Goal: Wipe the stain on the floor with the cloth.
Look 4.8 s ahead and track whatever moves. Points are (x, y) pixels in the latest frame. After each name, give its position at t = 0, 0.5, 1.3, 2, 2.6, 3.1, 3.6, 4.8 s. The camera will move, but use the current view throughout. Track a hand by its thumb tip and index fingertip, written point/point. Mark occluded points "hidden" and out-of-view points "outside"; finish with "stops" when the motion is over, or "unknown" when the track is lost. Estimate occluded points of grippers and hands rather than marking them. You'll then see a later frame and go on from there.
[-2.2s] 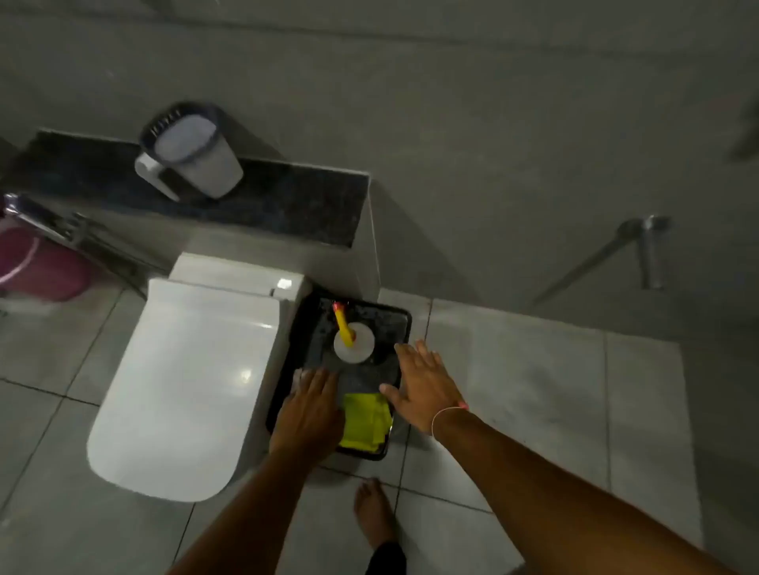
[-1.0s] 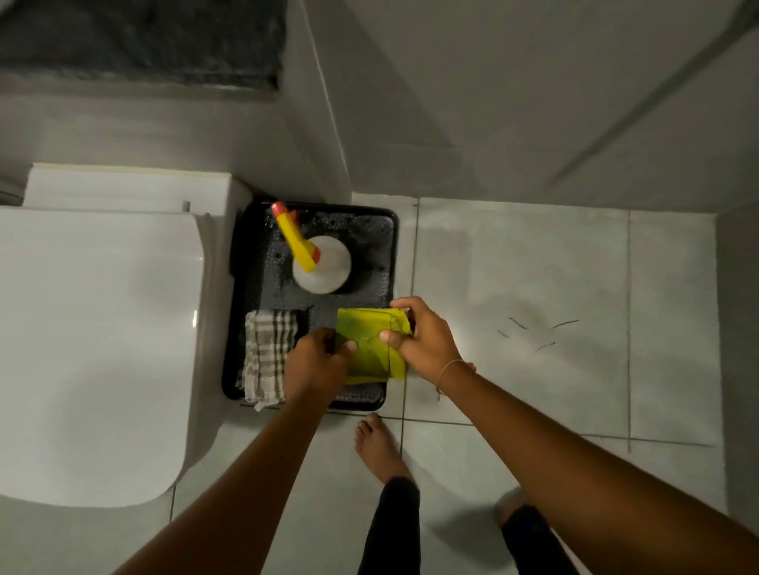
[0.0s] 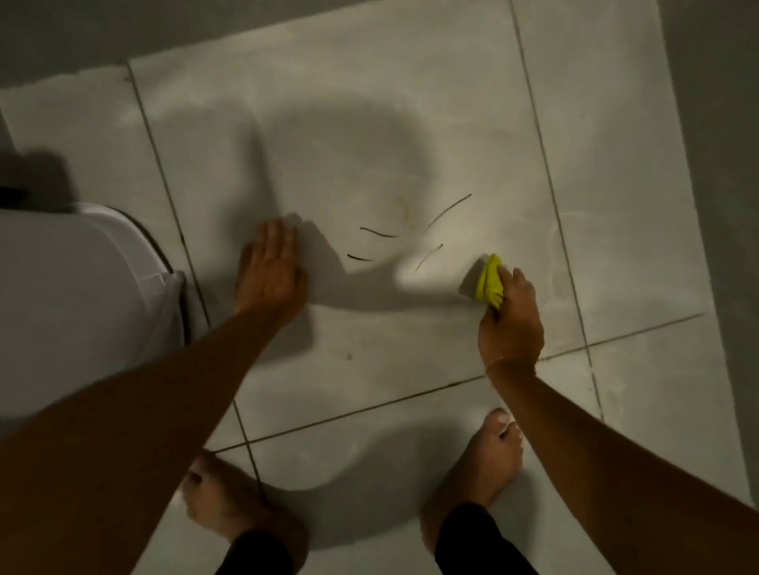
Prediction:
yellow cloth: (490, 282) (497, 332) (492, 360) (559, 322) (509, 248) (490, 170) (452, 215) (430, 186)
left hand: (299, 269)/(285, 226) (305, 253)/(279, 213) stops
right hand: (497, 307)/(504, 269) (477, 370)/(482, 315) (458, 388)/(483, 344) (522, 332)/(559, 303) (495, 284)/(494, 235) (459, 199)/(471, 159) (441, 251)/(428, 209) (419, 222)/(406, 182)

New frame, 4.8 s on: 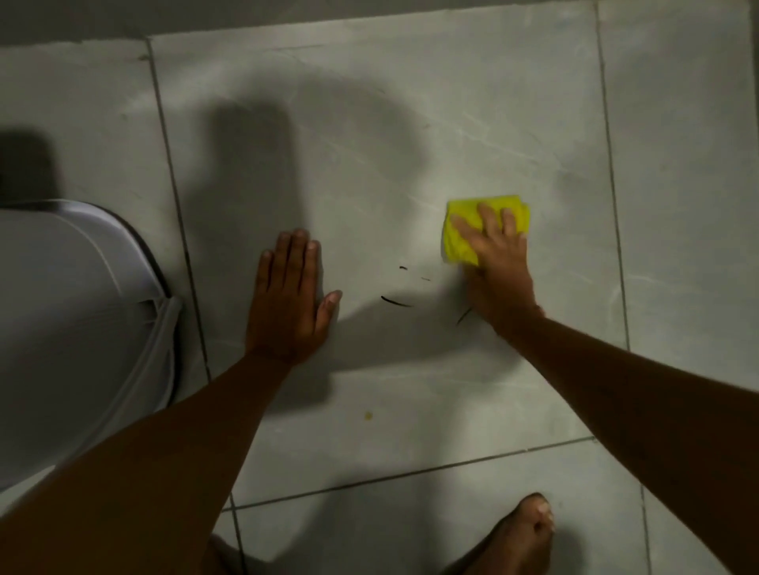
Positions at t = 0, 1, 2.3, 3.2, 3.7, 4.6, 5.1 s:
yellow cloth: (484, 229) (427, 295) (500, 381) (548, 313) (598, 262) (471, 196) (389, 354)
right hand: (469, 269)/(458, 221) (420, 338)/(395, 286) (472, 421)/(479, 361) (530, 349)/(529, 292) (556, 287)/(588, 236) (455, 239)/(440, 192) (385, 405)/(349, 364)

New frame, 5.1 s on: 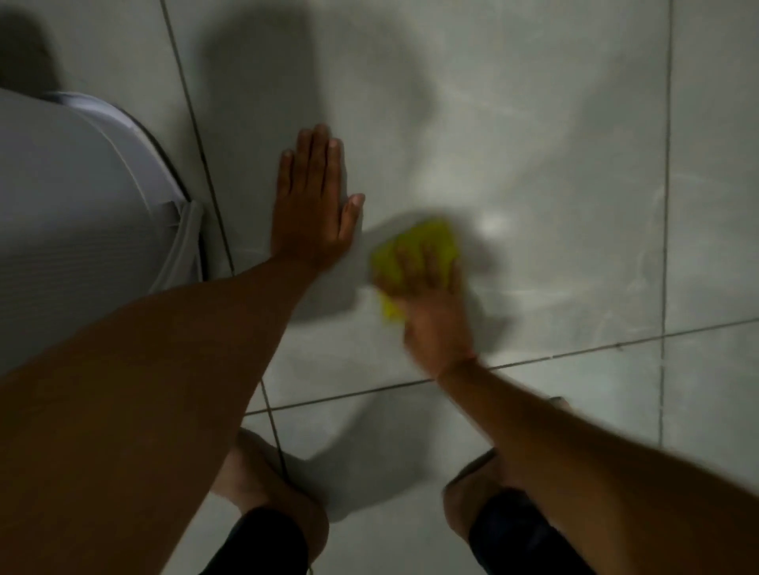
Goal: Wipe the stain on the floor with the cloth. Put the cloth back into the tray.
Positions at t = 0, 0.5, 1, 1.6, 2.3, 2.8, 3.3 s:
yellow cloth: (415, 263) (480, 304) (492, 238) (544, 83) (465, 250) (100, 502) outside
left hand: (354, 195)/(330, 142) (351, 193)/(327, 139) (350, 194)/(324, 140) (353, 197)/(328, 145) (359, 263)/(341, 226) outside unknown
right hand: (411, 314)/(374, 273) (490, 348)/(447, 308) (504, 275)/(464, 244) (523, 135)/(508, 78) (468, 266)/(450, 233) (206, 440)/(65, 346) unknown

